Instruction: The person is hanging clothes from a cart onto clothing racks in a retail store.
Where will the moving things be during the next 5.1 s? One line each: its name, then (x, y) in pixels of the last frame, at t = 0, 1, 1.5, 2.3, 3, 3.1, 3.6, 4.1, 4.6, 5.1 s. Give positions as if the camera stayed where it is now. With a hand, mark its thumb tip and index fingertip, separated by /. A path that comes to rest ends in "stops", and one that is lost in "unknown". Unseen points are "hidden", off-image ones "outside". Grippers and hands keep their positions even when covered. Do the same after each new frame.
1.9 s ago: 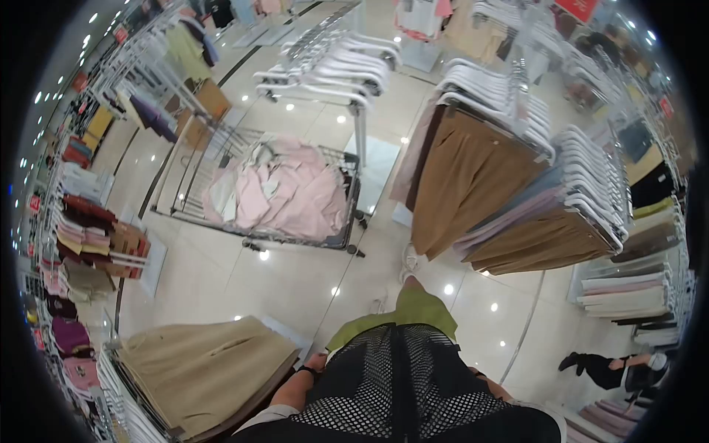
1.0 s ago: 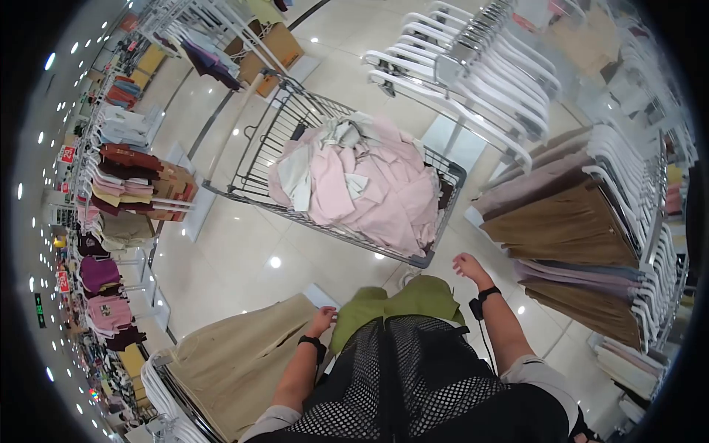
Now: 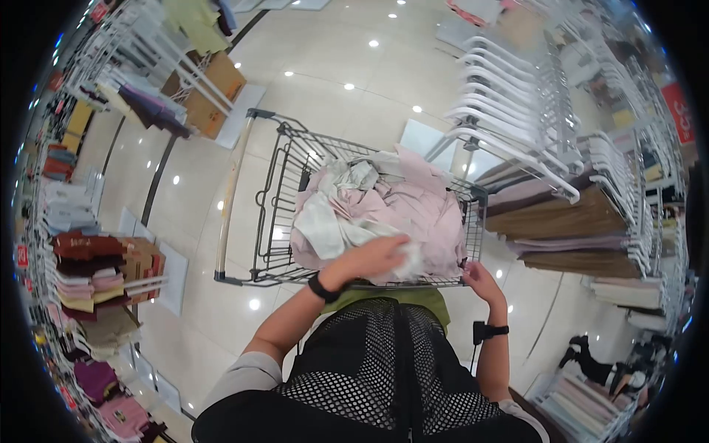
metal shopping cart: (354, 210) (354, 210) (354, 210) (355, 224) (338, 208) (335, 204) (327, 206) (341, 224) (322, 203) (322, 203)
pale green pants: (349, 233) (449, 225) (472, 246) (536, 314) (519, 352) (508, 350) (495, 362) (467, 336) (466, 336) (467, 346)
left hand: (411, 269)/(419, 251) (435, 260)/(444, 241) (466, 290)/(492, 272) (395, 290)/(395, 281) (360, 292)/(368, 285) (356, 293)/(363, 286) (375, 318)/(379, 293) (471, 349)/(474, 329) (457, 337)/(458, 314) (464, 334)/(471, 315)
right hand: (457, 271)/(460, 256) (507, 253)/(497, 260) (518, 249)/(513, 239) (594, 336)/(597, 318) (565, 389)/(576, 382) (558, 371)/(565, 362) (552, 382)/(545, 373) (522, 360)/(522, 343) (533, 368)/(532, 362) (518, 385)/(518, 386)

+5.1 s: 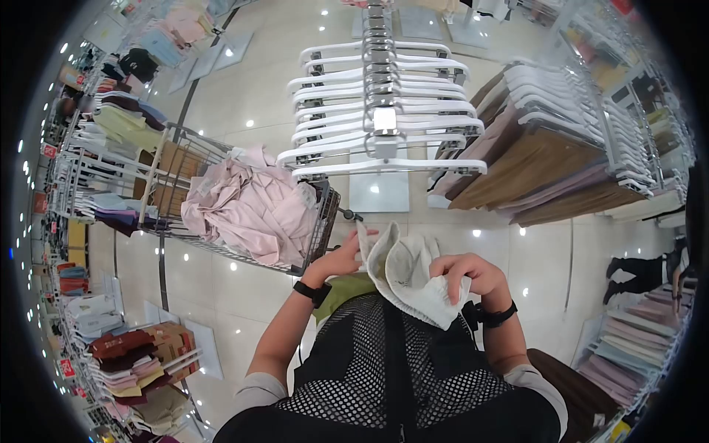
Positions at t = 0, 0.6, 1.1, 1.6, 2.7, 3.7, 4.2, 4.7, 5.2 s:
pale green pants: (410, 277) (358, 249) (341, 233) (310, 228) (285, 247) (291, 250) (310, 241) (336, 231) (392, 218)
white clip hanger: (388, 165) (388, 165) (388, 165) (372, 173) (339, 199) (335, 189) (372, 193) (373, 191) (363, 179)
left hand: (373, 255)/(377, 231) (298, 232)/(307, 216) (302, 220)/(302, 209) (305, 203)/(304, 193) (295, 232)/(290, 223) (286, 215)/(278, 210) (308, 217)/(308, 207) (307, 205)/(301, 200) (312, 196)/(302, 200)
right hand: (453, 293)/(450, 294) (429, 246)/(433, 230) (418, 227)/(418, 211) (309, 192)/(317, 164) (293, 211)/(304, 200) (289, 205)/(290, 192) (382, 224)/(386, 209) (376, 202)/(370, 194) (456, 203)/(451, 205)

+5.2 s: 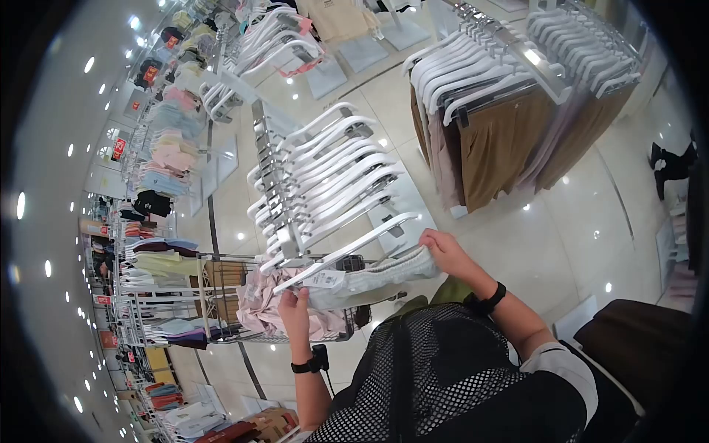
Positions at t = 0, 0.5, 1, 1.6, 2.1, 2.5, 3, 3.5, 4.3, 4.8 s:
pale green pants: (371, 279) (394, 253) (410, 254) (410, 249) (410, 248) (406, 245) (405, 248) (382, 259) (370, 270) (334, 290)
white clip hanger: (346, 251) (374, 235) (346, 218) (381, 228) (377, 227) (373, 227) (350, 242) (339, 255) (325, 268) (315, 274)
left hand: (304, 287)/(301, 291) (372, 281)/(361, 257) (392, 200)/(364, 172) (406, 219)/(398, 210) (399, 215)/(394, 211) (399, 213)/(389, 210) (391, 216)/(382, 197) (320, 309)/(320, 305) (301, 284)/(297, 280) (290, 284)/(290, 282)
right hand: (422, 239)/(421, 243) (442, 234)/(443, 217) (471, 236)/(469, 223) (431, 219)/(433, 206) (435, 210)/(438, 202) (423, 206)/(427, 196) (407, 222)/(402, 201) (433, 241)/(440, 229) (292, 288)/(287, 279) (289, 284)/(286, 276)

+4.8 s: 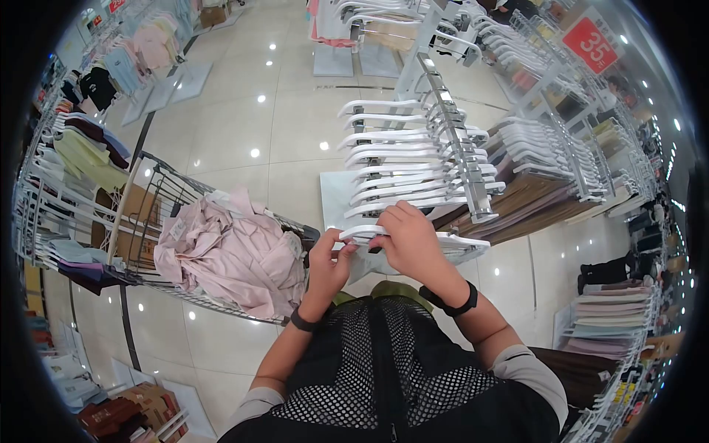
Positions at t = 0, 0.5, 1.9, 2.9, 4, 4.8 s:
pale green pants: (377, 261) (400, 257) (418, 268) (407, 251) stops
white clip hanger: (412, 235) (422, 235) (440, 231) stops
white clip hanger: (419, 202) (419, 202) (419, 202) (419, 202) (436, 204) (431, 236)
left hand: (354, 239)/(351, 236) (367, 242)/(362, 229) (369, 302)/(359, 295) (332, 298)/(332, 295) (368, 216)/(360, 207) (351, 222)/(339, 226)
right hand: (376, 238)/(386, 227) (412, 271)/(410, 258) (449, 276)/(444, 271) (445, 308)/(443, 306) (502, 208)/(494, 201) (487, 219)/(477, 221)

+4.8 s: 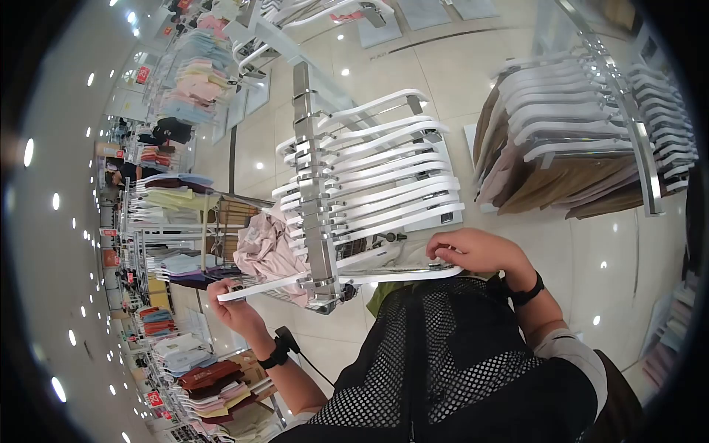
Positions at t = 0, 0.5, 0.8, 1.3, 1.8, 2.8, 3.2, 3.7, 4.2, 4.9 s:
white clip hanger: (338, 279) (331, 249) (328, 237) (325, 247) (294, 236) (315, 354) (284, 328) (320, 337) (348, 357) (351, 331)
pale pink pants: hidden hidden hidden hidden hidden (282, 253) (282, 253) (282, 258) (292, 258) (286, 338)
left hand: (218, 290)/(225, 286) (244, 245)/(250, 237) (250, 244)/(261, 233) (268, 250)/(279, 242) (223, 242)/(229, 235) (270, 349)/(276, 344) (251, 319)/(258, 317) (259, 273)/(252, 264) (273, 268)/(272, 263) (273, 385)/(270, 386)
right hand: (441, 251)/(434, 250) (443, 249)/(439, 244) (450, 283)/(444, 277) (419, 353)/(413, 345) (408, 375)/(404, 369) (355, 377)/(352, 366) (299, 346)/(300, 339) (310, 340)/(315, 335) (343, 361)/(351, 357) (347, 350)/(351, 344)

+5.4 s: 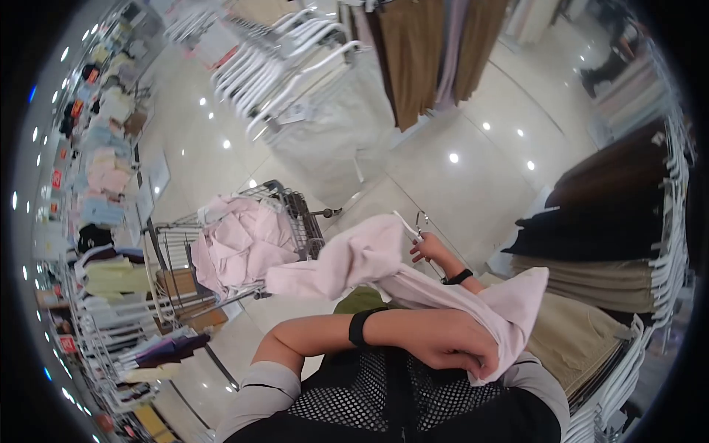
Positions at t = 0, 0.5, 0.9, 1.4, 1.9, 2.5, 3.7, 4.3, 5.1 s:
white clip hanger: (421, 240) (455, 230) (470, 219) (490, 203) (501, 72) (511, 61) (482, 58) (492, 51) (492, 57)
pale pink pants: (421, 282) (498, 277) (455, 221) (442, 184) (468, 112) (485, 81) (472, 80) stops
left hand: (475, 373)/(480, 372) (486, 311)/(493, 310) (437, 222)/(445, 217) (417, 129)/(421, 126) (436, 87)/(449, 70) (492, 50)/(485, 42) (475, 53)/(471, 52) (485, 60)/(472, 51) (479, 62)/(471, 56)
right hand: (413, 244)/(413, 242) (458, 288)/(456, 287) (451, 243)/(452, 244) (473, 195)/(479, 198) (500, 88)/(503, 77) (524, 69)/(520, 61) (500, 69)/(496, 70) (490, 52)/(486, 47) (486, 52)/(487, 49)

